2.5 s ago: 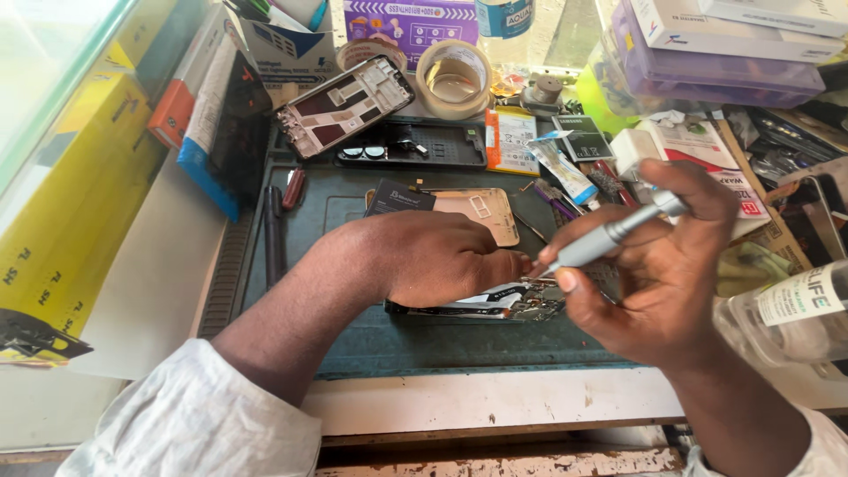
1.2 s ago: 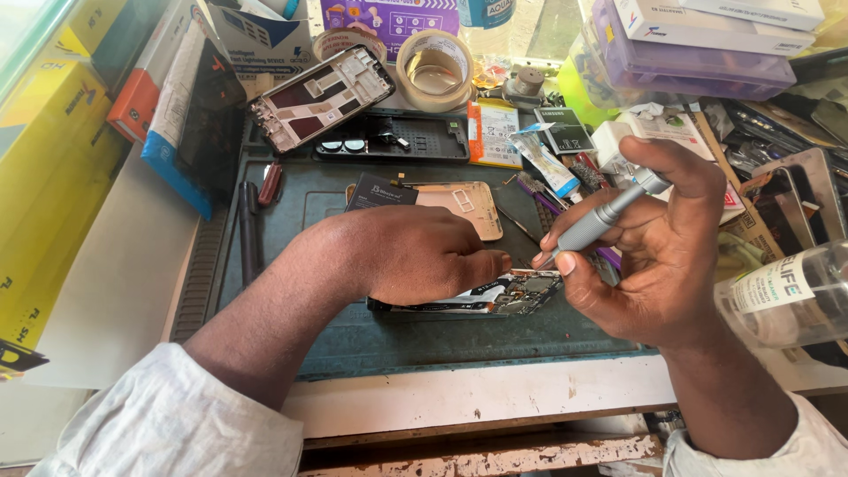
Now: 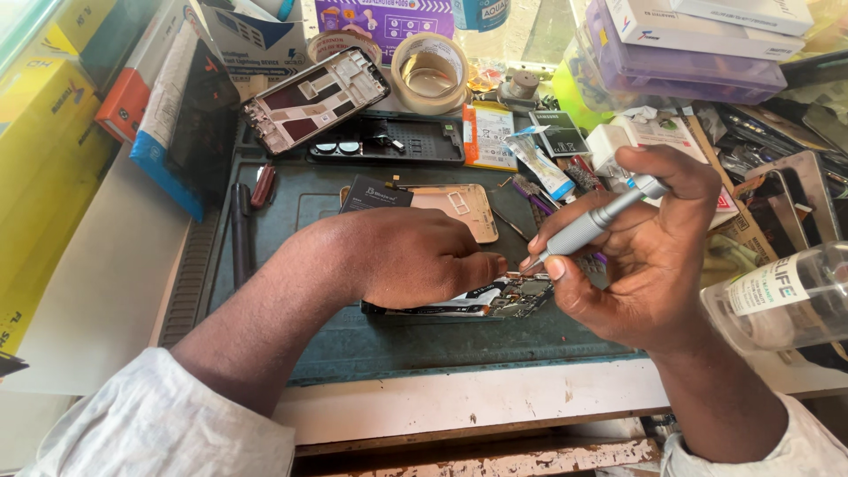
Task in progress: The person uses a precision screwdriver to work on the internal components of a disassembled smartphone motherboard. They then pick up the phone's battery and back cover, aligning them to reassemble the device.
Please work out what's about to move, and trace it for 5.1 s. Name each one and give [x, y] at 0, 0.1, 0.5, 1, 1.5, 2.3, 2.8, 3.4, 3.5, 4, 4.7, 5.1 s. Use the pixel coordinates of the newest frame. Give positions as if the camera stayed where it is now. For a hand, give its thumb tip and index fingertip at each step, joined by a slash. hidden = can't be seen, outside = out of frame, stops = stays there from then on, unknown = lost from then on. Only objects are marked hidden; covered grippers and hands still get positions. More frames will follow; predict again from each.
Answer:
grey precision screwdriver: [590, 225] [588, 225] [589, 225] [592, 233] [587, 236] [592, 200] hidden hidden hidden hidden hidden hidden
black phone battery: [376, 199] [376, 199] [376, 199] [376, 199] [376, 199] [376, 199] [376, 199] [376, 199] [376, 199] [385, 201] [397, 204] [407, 167]
left hand: [507, 266]/[454, 285] [501, 266]/[458, 281] [488, 268]/[470, 274] [493, 266]/[469, 277] [492, 266]/[468, 277] [496, 261]/[450, 274] [487, 270]/[471, 274] [496, 263]/[485, 262] [507, 259]/[479, 267] [461, 189]/[444, 180] [411, 241]/[352, 170] [415, 204]/[378, 173]
right hand: [556, 257]/[630, 162] [556, 257]/[628, 167] [552, 257]/[625, 171] [558, 255]/[643, 169] [552, 260]/[635, 174] [585, 223]/[577, 155] [576, 273]/[550, 213] [535, 299]/[531, 275] [523, 310]/[534, 285] [524, 322]/[529, 292] [519, 321]/[522, 288] [518, 315]/[519, 287]

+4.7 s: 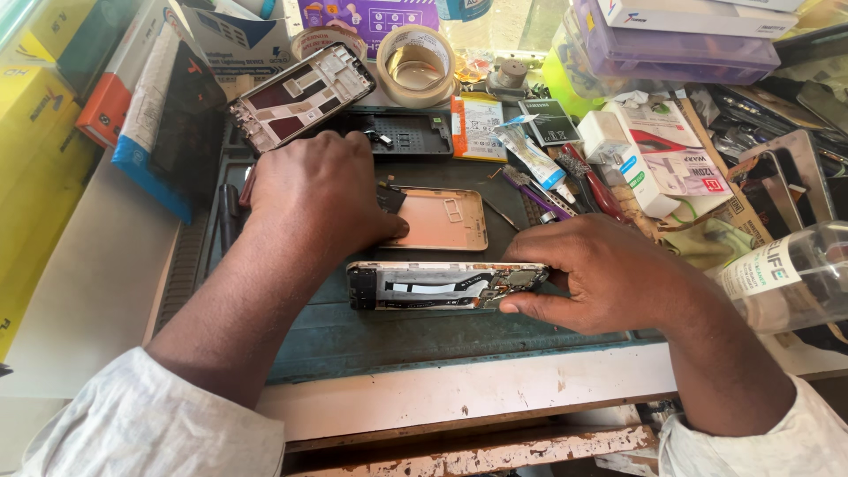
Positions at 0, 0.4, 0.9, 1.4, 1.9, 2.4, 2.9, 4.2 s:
smartphone body with motherboard: [448, 286] [450, 277] [483, 203] [489, 204] [491, 199] [494, 190] [494, 181] [500, 209]
black phone battery: [384, 199] [392, 161] [468, 192] [472, 202] [475, 197] [476, 191] [479, 184] [490, 236]
left hand: [401, 236]/[341, 167] [403, 199]/[366, 169] [470, 236]/[495, 129] [475, 255]/[492, 148] [496, 247]/[490, 144] [444, 173]/[458, 165] [450, 177]/[450, 166] [487, 217]/[477, 198]
right hand: [510, 313]/[513, 280] [509, 307]/[511, 279] [565, 192]/[539, 202] [563, 181]/[530, 193] [574, 174]/[540, 188] [583, 163]/[548, 173] [573, 178]/[549, 172] [524, 206]/[542, 149]

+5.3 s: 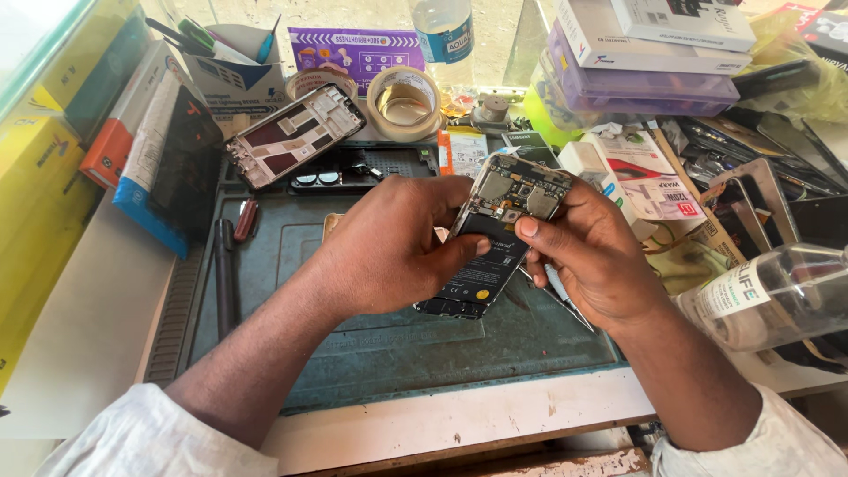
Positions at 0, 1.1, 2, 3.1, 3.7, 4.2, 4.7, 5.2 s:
black phone battery: [482, 261] [484, 262] [487, 262] [492, 262] [478, 266] [477, 272] [472, 279] [471, 279]
left hand: [481, 247]/[475, 224] [472, 251]/[481, 227] [474, 253]/[481, 226] [476, 259]/[485, 218] [491, 237]/[457, 233] [484, 237]/[472, 229] stops
right hand: [530, 224]/[527, 209] [530, 242]/[530, 186] [534, 238]/[533, 183] [535, 236]/[539, 192] [512, 236]/[515, 185] [505, 237]/[506, 195] [501, 244]/[499, 204] [498, 247]/[498, 203]

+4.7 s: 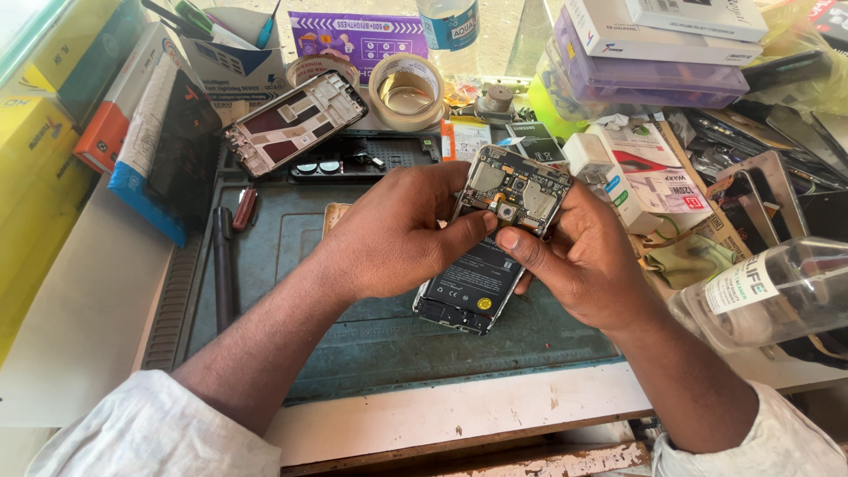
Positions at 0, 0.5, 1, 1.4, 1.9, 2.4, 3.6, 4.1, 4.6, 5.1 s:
smartphone body with motherboard: [492, 238] [492, 240] [484, 245] [472, 216] [472, 218] [474, 195] [409, 126] [411, 134] [414, 136] [421, 139]
black phone battery: [478, 270] [478, 270] [472, 276] [468, 245] [472, 243] [483, 216] [431, 146] [432, 153] [435, 157] [443, 160]
gold phone back cover: [335, 215] [335, 215] [335, 215] [335, 215] [335, 215] [335, 215] [404, 240] [430, 302] stops
small SIM card tray: hidden hidden hidden hidden hidden hidden [446, 231] [483, 295] [493, 298] [484, 256]
left hand: [488, 223]/[480, 211] [488, 225]/[481, 216] [494, 224]/[466, 233] [487, 182]/[479, 184] [482, 181]/[477, 189] [468, 154]/[466, 169] [388, 75]/[381, 74] [393, 85]/[385, 89] [398, 92]/[393, 94] [406, 94]/[397, 90]
right hand: [509, 235]/[507, 194] [506, 238]/[507, 194] [502, 244]/[502, 187] [494, 258]/[481, 221] [490, 257]/[478, 222] [518, 222]/[507, 190] [470, 289]/[458, 265] [505, 340]/[497, 332] [489, 303]/[489, 283] [512, 221]/[514, 224]

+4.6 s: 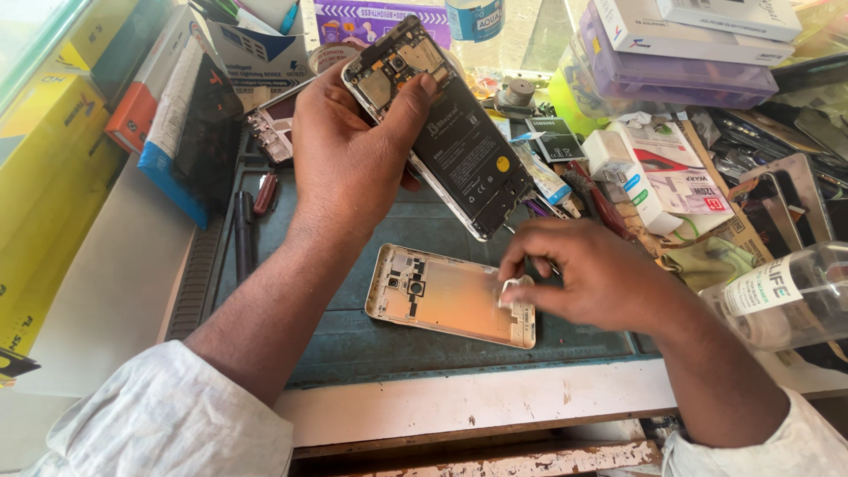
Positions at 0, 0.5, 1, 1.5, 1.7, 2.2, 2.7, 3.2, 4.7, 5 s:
smartphone body with motherboard: [439, 127] [446, 130] [484, 174] [489, 195] [479, 144] [451, 110] [438, 102] [443, 111] [490, 224] [487, 219]
black phone battery: [458, 148] [466, 152] [498, 194] [509, 206] [502, 151] [470, 111] [457, 106] [461, 116] [506, 233] [503, 231]
gold phone back cover: [450, 295] [450, 295] [450, 295] [450, 295] [450, 295] [446, 306] [480, 273] [475, 285] [539, 184] [523, 190]
small SIM card tray: [509, 293] [496, 257] stops
left hand: [425, 83]/[419, 84] [433, 85]/[423, 81] [481, 123]/[475, 126] [444, 94]/[464, 144] [390, 55]/[422, 92] [346, 45]/[391, 64] [335, 47]/[379, 61] [344, 52]/[385, 65] [449, 138]/[469, 163] [439, 134]/[461, 153]
right hand: [505, 297]/[506, 278] [531, 216]/[532, 219] [541, 208]/[523, 213] [577, 191]/[549, 198] [586, 177]/[536, 202] [469, 331]/[456, 254] [492, 282]/[491, 244] [491, 307]/[495, 286] [575, 212]/[558, 192] [566, 241]/[541, 191]

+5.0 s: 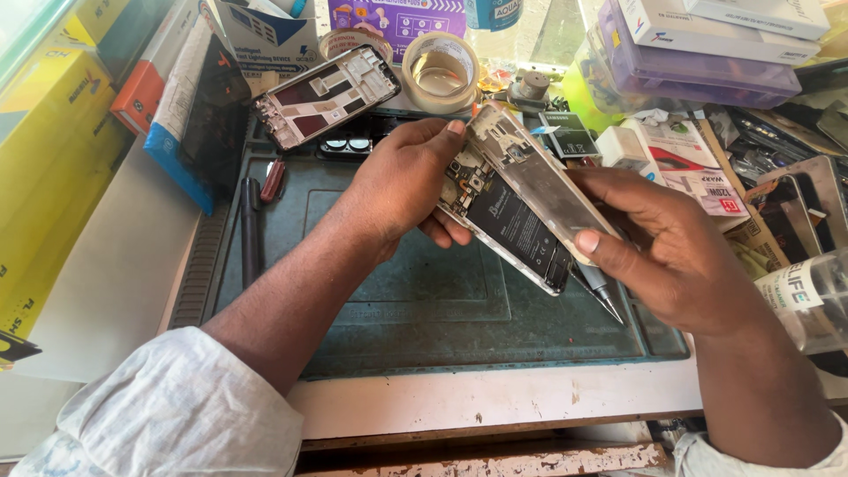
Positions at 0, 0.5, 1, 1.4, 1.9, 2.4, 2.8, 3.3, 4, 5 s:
smartphone body with motherboard: [501, 212] [489, 209] [486, 209] [533, 204] [531, 188] [533, 185] [534, 185] [537, 181] [502, 204] [517, 189]
black phone battery: [517, 225] [500, 218] [500, 219] hidden hidden hidden hidden hidden hidden hidden
gold phone back cover: [541, 183] [522, 190] [519, 185] [542, 171] [547, 170] [546, 175] [543, 175] [542, 179] [505, 194] [517, 186]
left hand: [456, 122]/[476, 143] [448, 111]/[466, 120] [439, 111]/[461, 113] [497, 134]/[501, 107] [541, 219]/[533, 145] [542, 220]/[538, 154] [542, 221]/[527, 144] [540, 191]/[512, 134] [498, 144]/[514, 177] [503, 131]/[501, 128]
right hand: [584, 237]/[559, 185] [536, 272]/[526, 180] [525, 274]/[525, 179] [562, 249]/[562, 172] [575, 247]/[571, 169] [573, 258]/[570, 175] [576, 260]/[567, 184] [536, 268]/[549, 165] [527, 259]/[513, 179] [568, 223]/[576, 235]

